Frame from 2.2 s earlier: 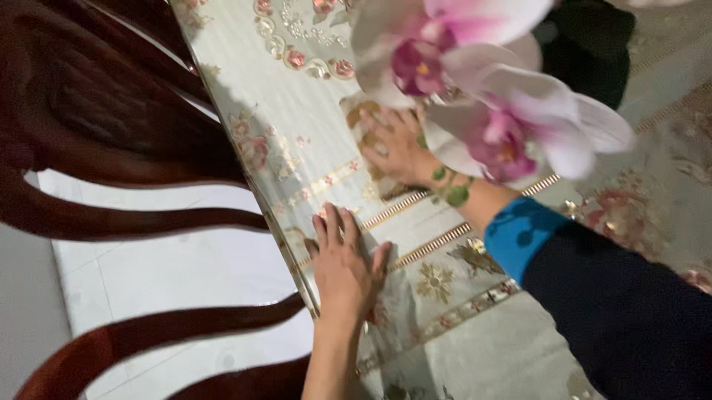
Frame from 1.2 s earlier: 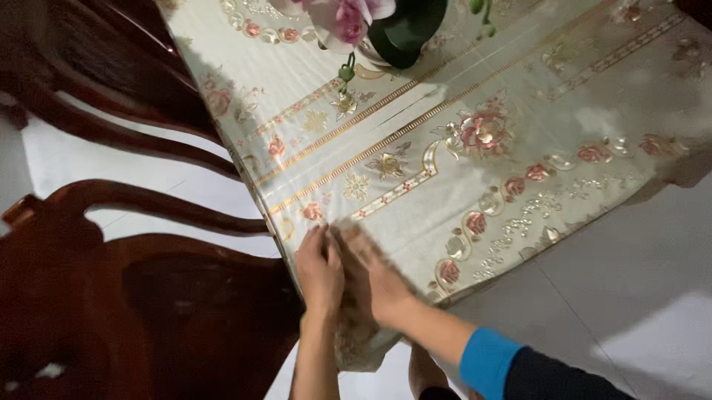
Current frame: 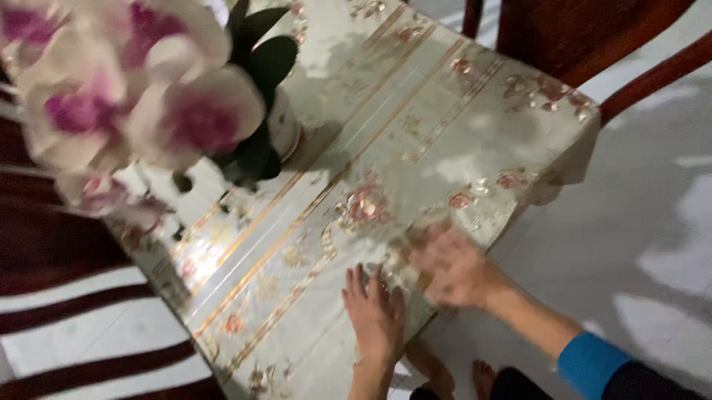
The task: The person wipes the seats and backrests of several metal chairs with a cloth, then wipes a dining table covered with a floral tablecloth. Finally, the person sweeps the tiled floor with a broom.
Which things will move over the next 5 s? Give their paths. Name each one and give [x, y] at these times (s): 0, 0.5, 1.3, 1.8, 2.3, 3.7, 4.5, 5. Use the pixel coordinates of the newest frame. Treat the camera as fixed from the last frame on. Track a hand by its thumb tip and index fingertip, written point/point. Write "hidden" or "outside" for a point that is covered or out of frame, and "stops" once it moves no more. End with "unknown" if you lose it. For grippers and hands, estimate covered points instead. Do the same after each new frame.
brown and white striped cloth: [428, 256] [526, 142] [325, 158] [415, 75] [421, 64] [311, 377] [464, 166] [408, 182]
left hand: [397, 292]/[378, 266] [439, 218]/[410, 185] [337, 193]/[301, 189] [416, 152]/[376, 132] [501, 168]/[471, 127] outside/[281, 387] [494, 173]/[440, 159] [384, 192]/[370, 177]
right hand: [419, 293]/[407, 254] [493, 151]/[512, 117] [328, 174]/[302, 158] [395, 93]/[385, 62] [407, 73]/[405, 39] outside/[292, 388] [466, 134]/[457, 164] [417, 141]/[392, 149]

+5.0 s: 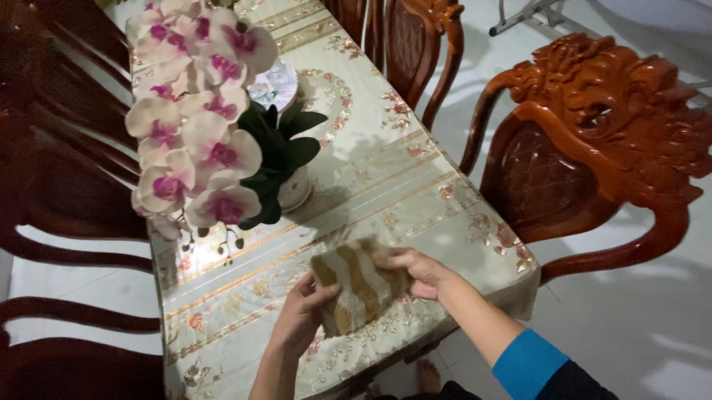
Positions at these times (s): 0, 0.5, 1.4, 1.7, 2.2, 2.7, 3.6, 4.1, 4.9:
brown and white striped cloth: [358, 284] [312, 301] hidden hidden hidden hidden hidden hidden hidden
left hand: [335, 287]/[335, 268] [294, 302]/[251, 290] outside outside outside outside outside outside outside
right hand: [373, 260]/[361, 253] [340, 289]/[349, 262] outside outside outside outside outside outside outside

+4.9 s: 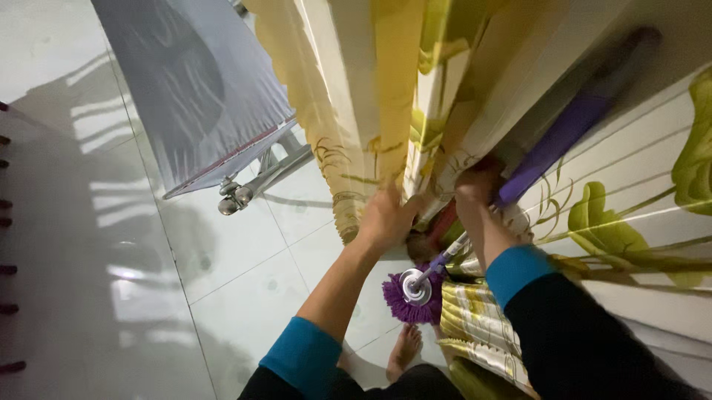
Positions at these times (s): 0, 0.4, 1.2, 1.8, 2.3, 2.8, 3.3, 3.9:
straw broom with red handle: [447, 222] [422, 241] outside outside outside outside outside outside
yellow-green floral curtain: [384, 128] [405, 118] [230, 366] hidden hidden hidden hidden hidden
left hand: [422, 198]/[406, 185] [381, 222]/[371, 199] outside outside outside outside outside outside
right hand: [470, 144]/[484, 143] [408, 230]/[412, 221] outside outside outside outside outside outside

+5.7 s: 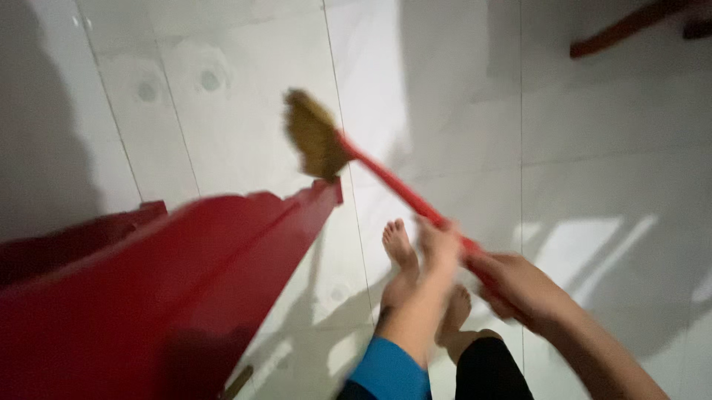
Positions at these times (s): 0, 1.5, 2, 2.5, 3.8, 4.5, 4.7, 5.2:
straw broom with red handle: [387, 180] outside [186, 51] outside outside outside outside outside
left hand: [452, 219]/[421, 211] [537, 59]/[480, 67] [238, 98]/[244, 100] [418, 2]/outside outside outside outside outside
right hand: [470, 252]/[465, 274] [562, 86]/[552, 116] [244, 70]/[258, 87] outside/[431, 31] outside outside outside outside

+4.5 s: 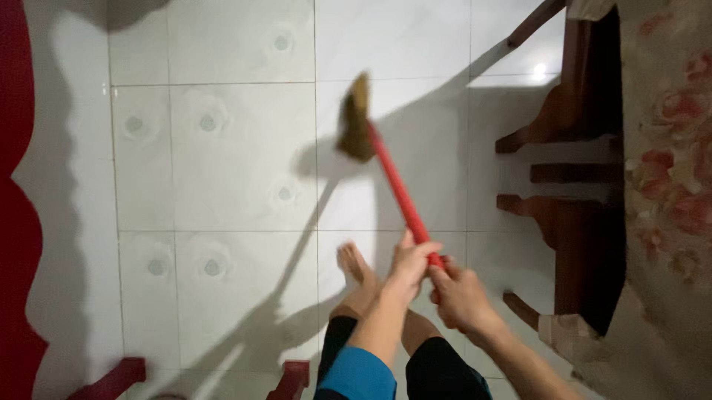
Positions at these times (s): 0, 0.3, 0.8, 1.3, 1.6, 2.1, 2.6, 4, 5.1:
straw broom with red handle: [392, 178] [337, 151] [348, 122] [192, 123] [163, 109] [308, 26] [195, 86] outside outside
left hand: [433, 244]/[424, 225] [405, 230]/[365, 196] [415, 173]/[403, 166] [251, 151]/[239, 161] [200, 132]/[202, 142] [367, 82]/[339, 86] [245, 115]/[242, 121] [320, 15]/[298, 16] [353, 24]/[327, 23]
right hand: [432, 264]/[424, 271] [402, 257]/[398, 260] [417, 199]/[417, 213] [257, 156]/[253, 175] [204, 167]/[213, 173] [367, 97]/[364, 119] [244, 109]/[246, 131] [328, 7]/[321, 22] outside/[350, 12]

